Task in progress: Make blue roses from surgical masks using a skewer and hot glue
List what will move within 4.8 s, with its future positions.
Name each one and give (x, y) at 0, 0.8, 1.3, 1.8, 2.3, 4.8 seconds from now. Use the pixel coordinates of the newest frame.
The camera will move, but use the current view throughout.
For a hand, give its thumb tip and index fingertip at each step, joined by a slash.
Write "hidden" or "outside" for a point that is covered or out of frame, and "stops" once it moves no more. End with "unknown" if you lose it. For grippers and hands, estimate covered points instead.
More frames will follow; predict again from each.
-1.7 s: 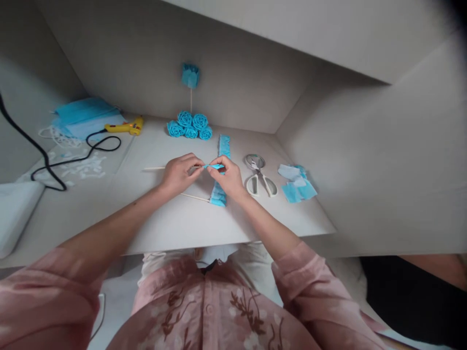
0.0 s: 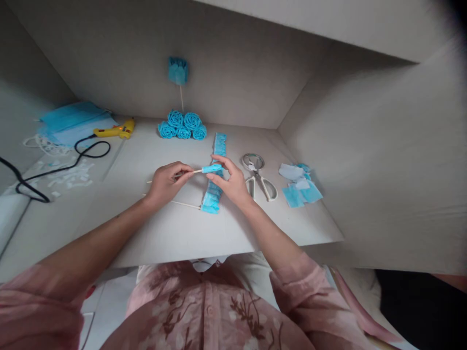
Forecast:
wooden skewer with blue wrapped tip: (187, 174) (188, 177) (188, 176) (187, 174) (188, 173) (101, 190)
left hand: (193, 173)/(192, 175) (197, 175)/(195, 177) (195, 175)/(196, 177) (190, 172)/(193, 178) (191, 173)/(193, 176) (120, 180)/(122, 173)
right hand: (207, 174)/(209, 160) (206, 172)/(209, 176) (209, 170)/(208, 168) (221, 161)/(215, 165) (220, 165)/(217, 169) unknown

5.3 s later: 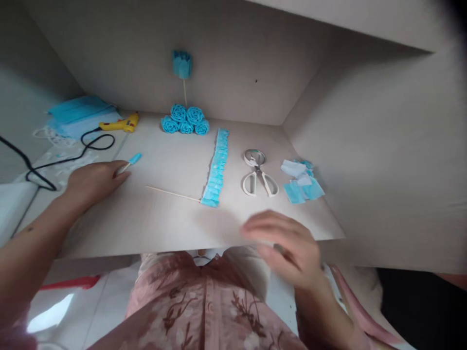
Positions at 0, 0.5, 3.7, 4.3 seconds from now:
left hand: (130, 171)/(124, 165) (135, 166)/(117, 151) (143, 169)/(141, 149) (182, 192)/(184, 189)
right hand: (261, 246)/(246, 234) (247, 199)/(240, 188) (267, 228)/(258, 214) (253, 183)/(263, 169)

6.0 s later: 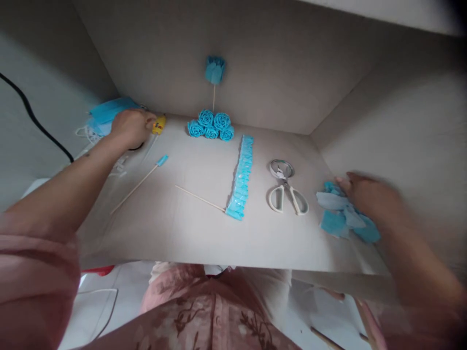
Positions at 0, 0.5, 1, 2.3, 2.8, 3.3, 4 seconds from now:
yellow hot glue gun: (155, 124) (156, 124) (154, 88) (381, 157) (411, 163) (289, 158) (356, 164)
pile of blue and white mask scraps: (344, 213) (364, 224) stops
left hand: (152, 125)/(156, 122) (153, 130)/(147, 131) (156, 100)/(154, 98) (176, 219)/(180, 220) (143, 178)/(140, 181) (212, 243)/(213, 244) (215, 236)/(215, 242)
right hand: (337, 179)/(345, 178) (371, 203)/(357, 198) (326, 199)/(310, 195) (365, 154)/(330, 144) (386, 158)/(349, 144) (274, 151)/(264, 147) (337, 151)/(313, 139)

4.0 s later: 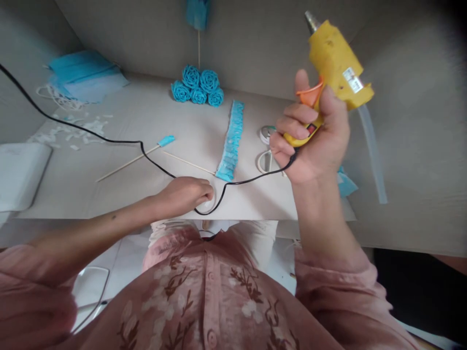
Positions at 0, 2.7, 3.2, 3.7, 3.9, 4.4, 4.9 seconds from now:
yellow hot glue gun: (336, 73) (253, 119) (252, 116) (257, 115) (258, 116) (261, 117) (251, 122)
right hand: (322, 78)/(300, 74) (233, 150)/(238, 126) (236, 144)/(236, 117) (239, 144)/(235, 122) (243, 146)/(238, 124) (248, 152)/(236, 128) (242, 156)/(228, 141)

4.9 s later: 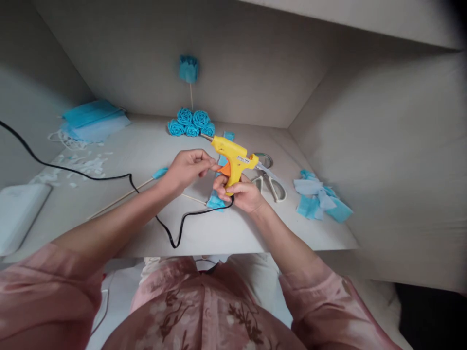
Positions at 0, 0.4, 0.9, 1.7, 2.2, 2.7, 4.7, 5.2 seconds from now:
wooden skewer with blue wrapped tip: (129, 193) (129, 193) (129, 193) (146, 164) (135, 158) stops
ruffled blue mask strip attached to a skewer: (220, 173) (220, 173) (220, 173) (220, 173) (220, 173) (212, 162) (210, 168) (210, 168)
yellow hot glue gun: (234, 157) (255, 145) (260, 150) (270, 136) (287, 134) (292, 134) (255, 152) (249, 155)
left hand: (219, 162)/(213, 168) (205, 165)/(198, 178) (172, 218)/(172, 225) (170, 153)/(166, 153) (190, 191)/(190, 190) (164, 190)/(162, 194) (75, 144)/(73, 134) unknown
right hand: (227, 189)/(214, 175) (239, 160)/(233, 146) (253, 155)/(247, 154) (266, 141)/(256, 142) (286, 148)/(268, 139) (290, 148)/(273, 138) (248, 163)/(241, 159) (239, 165)/(234, 163)

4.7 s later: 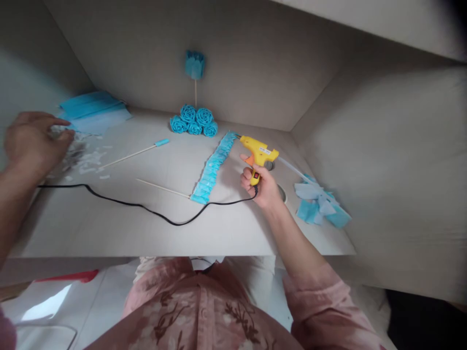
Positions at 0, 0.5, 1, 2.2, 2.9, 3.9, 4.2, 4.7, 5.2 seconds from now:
ruffled blue mask strip attached to a skewer: (212, 168) (212, 168) (212, 168) (212, 168) (213, 167) (215, 158) stops
yellow hot glue gun: (259, 154) (253, 157) (262, 156) (254, 144) (236, 172) (241, 169) (240, 170) (242, 163) (240, 172)
right hand: (252, 165)/(245, 160) (243, 166)/(237, 163) (250, 162)/(249, 161) (246, 151)/(242, 150) (235, 183)/(228, 187) (238, 179)/(229, 180) (237, 180)/(230, 183) (239, 174)/(232, 173) (237, 181)/(232, 185)

